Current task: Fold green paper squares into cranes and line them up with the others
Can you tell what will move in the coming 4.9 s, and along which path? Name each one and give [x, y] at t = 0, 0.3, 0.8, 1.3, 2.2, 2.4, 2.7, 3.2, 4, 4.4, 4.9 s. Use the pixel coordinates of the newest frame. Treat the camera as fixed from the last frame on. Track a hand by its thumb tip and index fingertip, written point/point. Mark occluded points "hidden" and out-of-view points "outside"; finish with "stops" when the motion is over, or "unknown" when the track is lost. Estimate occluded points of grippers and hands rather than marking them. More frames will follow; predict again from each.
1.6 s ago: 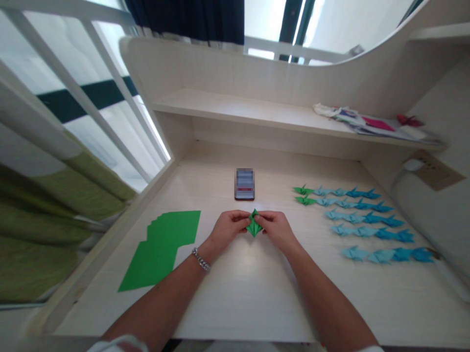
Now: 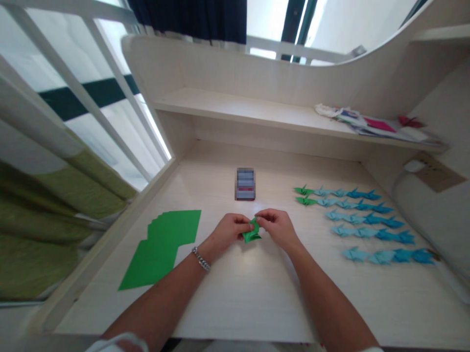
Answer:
partly folded green paper crane: [253, 231] [253, 230] [253, 233] [253, 232] [252, 222] [251, 220] [251, 220] [253, 223] [253, 220] [255, 223] [252, 216]
left hand: [256, 228]/[254, 229] [256, 228]/[254, 229] [256, 229]/[254, 232] [256, 229]/[256, 231] [254, 222]/[254, 215] [255, 224]/[254, 214] [258, 233]/[257, 213] [250, 219]/[251, 216] [258, 228]/[254, 221] [257, 224]/[253, 228] [252, 216]/[249, 214]

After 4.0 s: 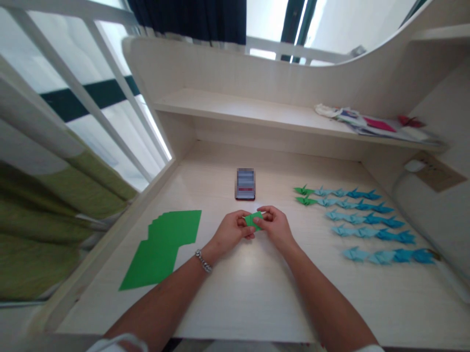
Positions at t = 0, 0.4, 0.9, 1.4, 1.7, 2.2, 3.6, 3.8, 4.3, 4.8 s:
partly folded green paper crane: [253, 220] [255, 223] [252, 216] [248, 214] stops
left hand: [258, 228]/[254, 221] [257, 224]/[253, 228] [252, 216]/[249, 214] [251, 215]/[249, 210] [251, 215]/[249, 211] [249, 212]/[249, 211] [251, 217]/[249, 207] [251, 217]/[249, 207] [246, 214]/[249, 208] [250, 216]/[249, 203]

